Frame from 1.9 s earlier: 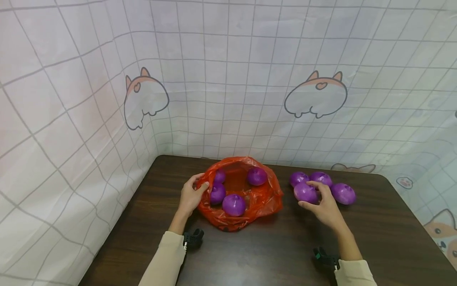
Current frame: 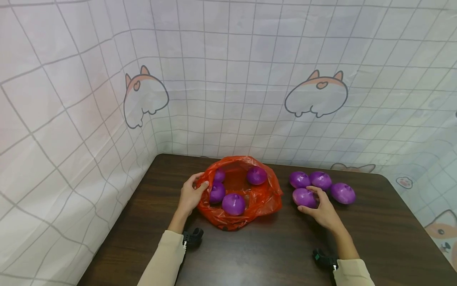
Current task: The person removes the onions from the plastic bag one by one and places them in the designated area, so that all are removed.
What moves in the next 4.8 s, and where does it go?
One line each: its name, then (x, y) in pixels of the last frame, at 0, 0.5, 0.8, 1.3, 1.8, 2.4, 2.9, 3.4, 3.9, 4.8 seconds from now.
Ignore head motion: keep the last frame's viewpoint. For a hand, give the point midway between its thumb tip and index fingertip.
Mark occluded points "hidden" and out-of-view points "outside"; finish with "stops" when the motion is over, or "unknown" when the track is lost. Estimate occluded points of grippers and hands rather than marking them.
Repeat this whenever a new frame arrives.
purple onion: (233, 204) (233, 204) (233, 204) (233, 204) (233, 204) (233, 204) (233, 204) (234, 204) (235, 202) (264, 190)
right hand: (300, 195) (300, 195) (300, 195) (303, 190) (297, 182) (255, 193) (234, 198) (230, 200) (232, 198) (262, 187)

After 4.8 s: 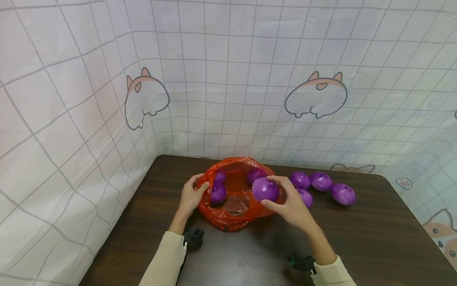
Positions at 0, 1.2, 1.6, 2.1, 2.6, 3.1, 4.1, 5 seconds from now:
purple onion: (265, 191) (313, 180) (319, 182) (323, 188) (324, 192) (325, 196) (323, 199) (324, 201)
right hand: (262, 188) (309, 177) (316, 178) (320, 183) (321, 187) (320, 190) (318, 193) (324, 186)

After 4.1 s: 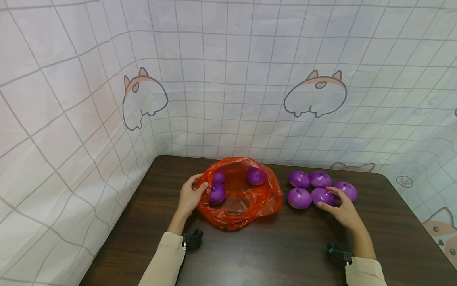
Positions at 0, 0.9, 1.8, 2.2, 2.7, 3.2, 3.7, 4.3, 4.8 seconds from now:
purple onion: (256, 176) (256, 176) (256, 176) (256, 176) (256, 176) (253, 177) (245, 183) (238, 187) (243, 187)
right hand: (318, 193) (324, 185) (281, 179) (250, 187) (241, 181) (245, 173) (241, 180) (236, 184) (241, 185)

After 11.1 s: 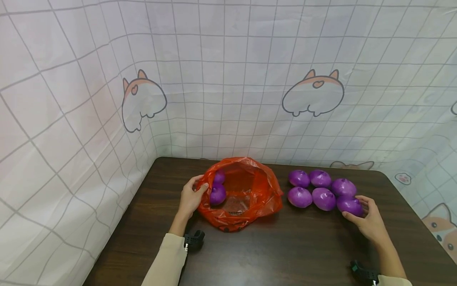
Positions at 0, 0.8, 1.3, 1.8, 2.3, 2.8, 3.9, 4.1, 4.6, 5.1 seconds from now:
purple onion: (218, 194) (218, 194) (218, 194) (218, 194) (218, 194) (218, 194) (220, 193) (222, 191) (230, 190) (237, 190)
right hand: (344, 202) (346, 197) (303, 185) (247, 190) (227, 190) (219, 189) (219, 189) (222, 188) (229, 187) (237, 187)

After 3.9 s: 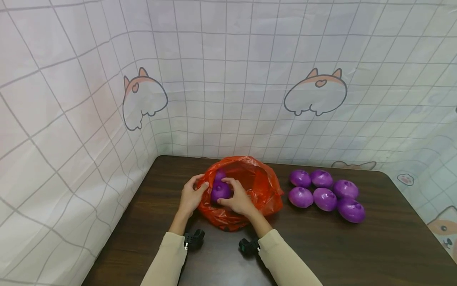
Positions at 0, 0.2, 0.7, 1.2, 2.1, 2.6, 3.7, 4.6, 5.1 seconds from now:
purple onion: (221, 192) (223, 190) (230, 189) (238, 189) (272, 198) (293, 204) (306, 214) (306, 216) (304, 218)
right hand: (219, 188) (222, 187) (230, 186) (238, 187) (272, 195) (290, 201) (304, 210) stops

